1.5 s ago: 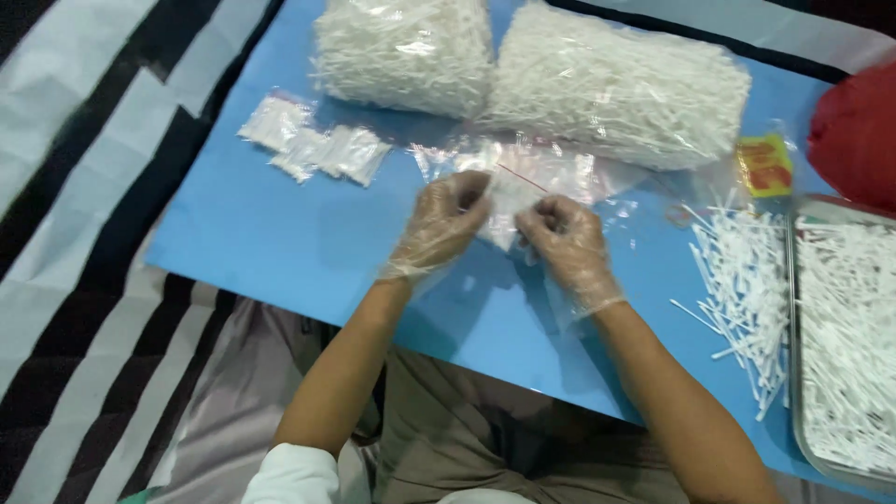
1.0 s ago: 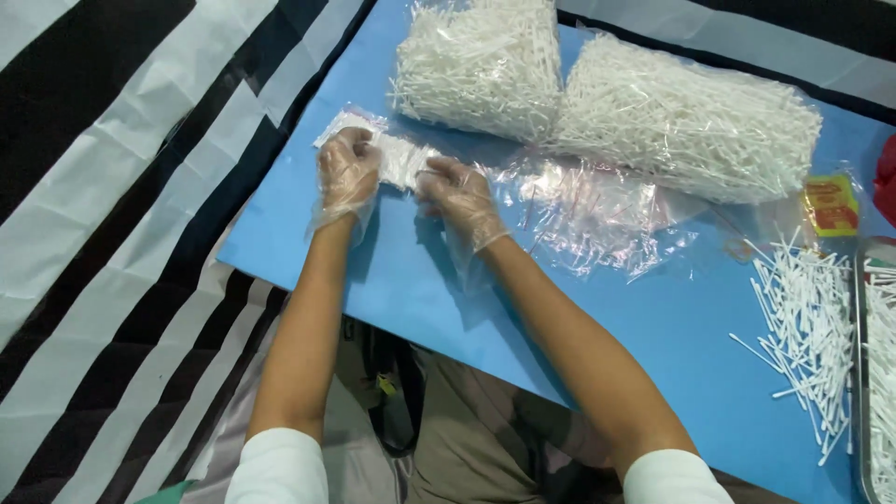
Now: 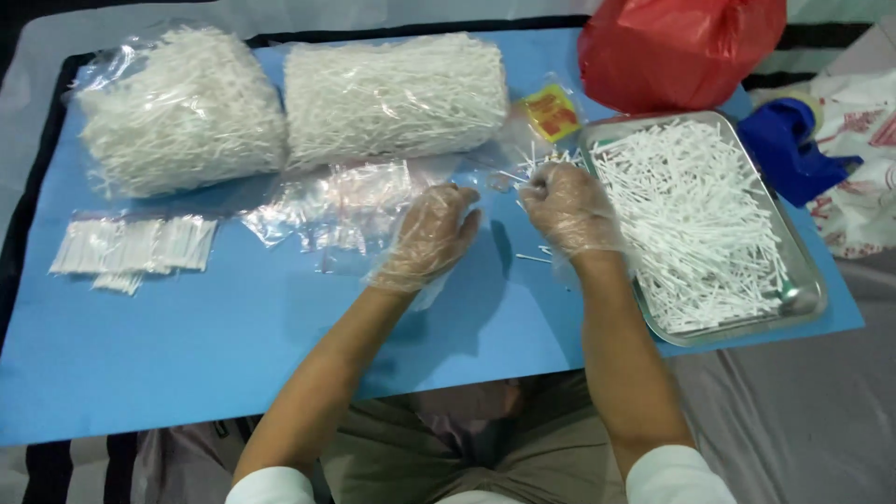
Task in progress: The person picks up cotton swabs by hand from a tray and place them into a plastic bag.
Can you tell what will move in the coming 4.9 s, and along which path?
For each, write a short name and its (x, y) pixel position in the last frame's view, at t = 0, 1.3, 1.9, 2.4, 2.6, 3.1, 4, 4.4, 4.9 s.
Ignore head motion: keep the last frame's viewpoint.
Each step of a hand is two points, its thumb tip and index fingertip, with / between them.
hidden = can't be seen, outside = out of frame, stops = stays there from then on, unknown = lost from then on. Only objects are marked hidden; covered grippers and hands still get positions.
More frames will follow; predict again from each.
small bunch of white cotton swabs: hidden (582, 197) (529, 193) (498, 194) (498, 193) (478, 191) (494, 193) (492, 194) (486, 193)
left hand: (475, 213)/(476, 196) (522, 232)/(520, 217) (528, 203)/(524, 194) (502, 190)/(518, 192) (512, 189)/(522, 192) (481, 165)/(498, 172) (504, 193)/(504, 223) (505, 192)/(513, 213) (497, 192)/(511, 203)
right hand: (527, 195)/(530, 188) (572, 205)/(581, 212) (532, 211)/(530, 221) (508, 225)/(515, 234) (504, 225)/(509, 234) (501, 232)/(498, 229) (528, 181)/(528, 197) (535, 177)/(534, 197) (514, 204)/(518, 201)

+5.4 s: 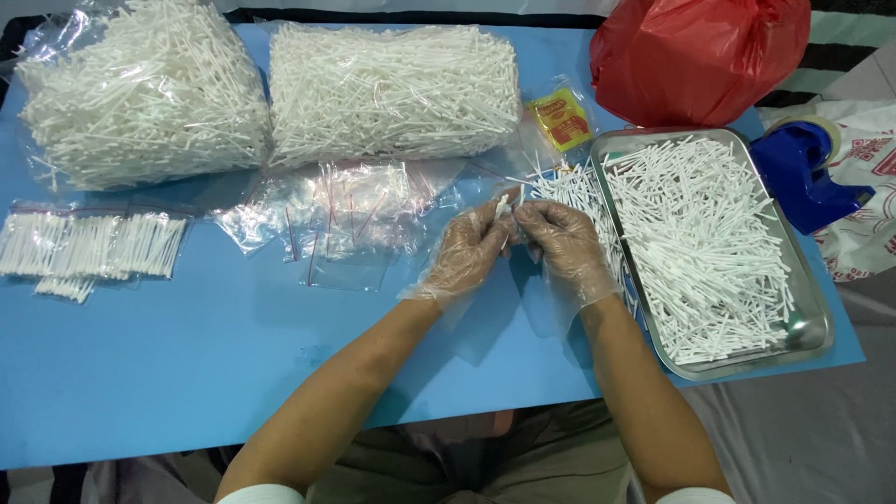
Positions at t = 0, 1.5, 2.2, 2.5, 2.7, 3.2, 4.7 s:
small bunch of white cotton swabs: (503, 210) (489, 217) (520, 238) (505, 208) (503, 206) (492, 196) (507, 216)
left hand: (506, 220)/(519, 204) (520, 218)/(517, 225) (520, 238)/(510, 271) (509, 215)/(511, 241) (503, 213)/(508, 234) (493, 206)/(506, 221) (519, 219)/(524, 241)
right hand: (513, 205)/(517, 215) (523, 227)/(529, 251) (521, 228)/(522, 237) (546, 205)/(532, 215) (529, 212)/(522, 214) (522, 215)/(520, 217) (517, 215)/(518, 230)

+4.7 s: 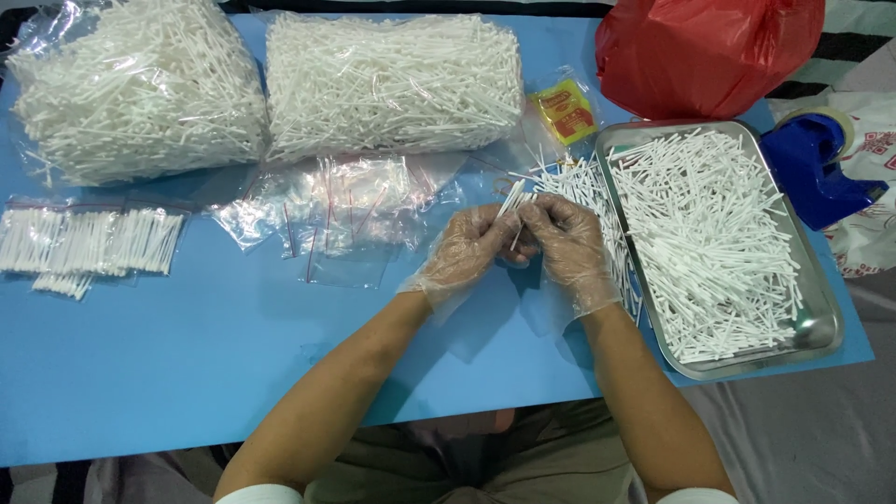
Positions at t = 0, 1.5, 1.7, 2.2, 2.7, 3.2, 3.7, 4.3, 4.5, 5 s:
small bunch of white cotton swabs: (512, 206) (520, 214) (526, 212) (529, 209) (523, 212) (522, 207) (531, 208) (551, 215) (573, 212) (630, 190)
left hand: (524, 208)/(529, 232) (524, 219)/(525, 248) (521, 219)/(523, 248) (520, 228)/(518, 251) (518, 223)/(525, 240) (518, 217)/(529, 241) (522, 221)/(536, 234) (546, 228)/(544, 239) (549, 230)/(544, 240) (569, 257)/(561, 229)
right hand: (522, 204)/(523, 221) (527, 211)/(547, 203) (516, 212)/(535, 206) (514, 210)/(518, 230) (575, 182)/(547, 208) (525, 211)/(543, 206) (526, 215)/(538, 216) (560, 209)/(566, 222) (561, 213)/(558, 225) (611, 179)/(602, 203)

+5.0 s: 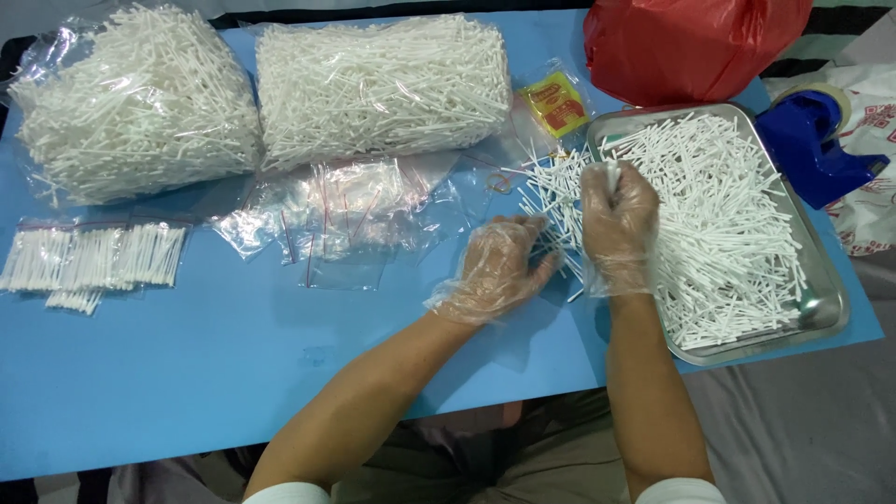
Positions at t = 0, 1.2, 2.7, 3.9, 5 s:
small bunch of white cotton swabs: (612, 181) (508, 203) (509, 204) (490, 198) (418, 295)
left hand: (556, 251)/(547, 223) (509, 212)/(513, 240) (522, 218)/(522, 224) (499, 215)/(508, 224) (417, 320)/(423, 310)
right hand: (593, 171)/(586, 195) (518, 188)/(489, 200) (511, 189)/(489, 215) (517, 214)/(527, 224) (438, 306)/(432, 299)

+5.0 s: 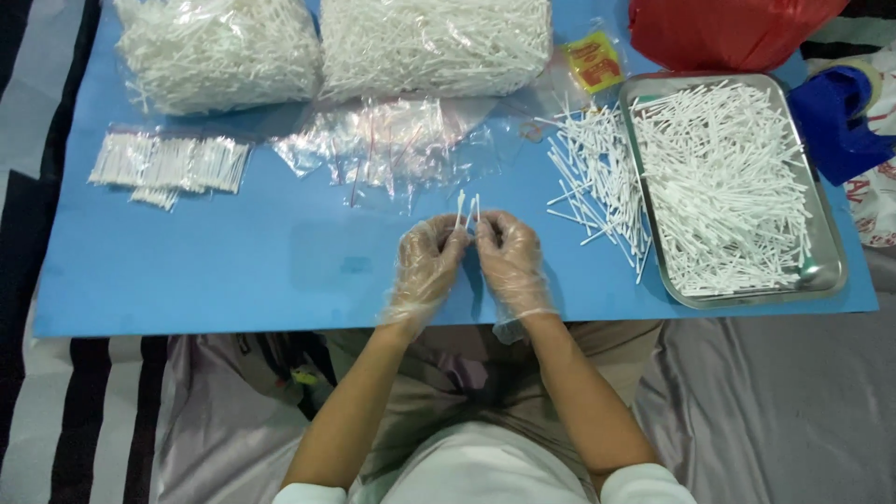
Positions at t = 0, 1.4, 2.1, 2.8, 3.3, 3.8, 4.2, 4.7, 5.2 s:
small bunch of white cotton swabs: (465, 213) (434, 241) (440, 248) stops
small bunch of white cotton swabs: hidden hidden hidden (578, 225) (581, 211) (576, 203) (552, 196) (547, 199) (555, 204)
left hand: (463, 230)/(468, 225) (436, 261)/(423, 263) (435, 255)/(428, 248) (561, 239)/(554, 196) (559, 219)/(565, 223) (582, 207)/(576, 217) (554, 192)/(555, 198) (548, 193)/(549, 200) (558, 198)/(559, 207)
right hand: (482, 225)/(476, 220) (446, 263)/(447, 246) (459, 268)/(455, 247) (591, 244)/(603, 220) (594, 225)/(598, 206) (582, 228)/(575, 237) (591, 234)/(597, 237) (581, 234)/(589, 241) (579, 228)/(576, 237)

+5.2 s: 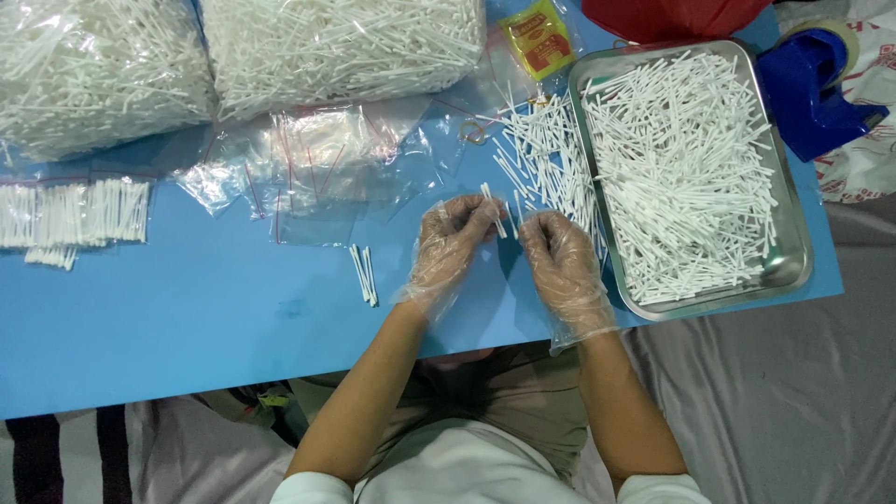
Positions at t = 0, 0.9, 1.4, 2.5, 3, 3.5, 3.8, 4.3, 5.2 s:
small bunch of white cotton swabs: (493, 210) (507, 229) (496, 217) (490, 204) (477, 210) (478, 209) (478, 207) (484, 196) (384, 257)
left hand: (495, 201)/(500, 208) (511, 220)/(514, 230) (499, 215)/(504, 212) (491, 213)/(491, 182) (484, 206)/(472, 178) (486, 204)/(471, 180) (482, 203)/(469, 180) (491, 212)/(483, 175) (348, 287)/(338, 270)
right hand: (527, 228)/(525, 236) (523, 226)/(532, 205) (507, 254)/(525, 235) (496, 228)/(493, 236) (511, 213)/(520, 212) (523, 185)/(528, 186) (503, 213)/(507, 219) (490, 228)/(489, 242) (390, 276)/(406, 291)

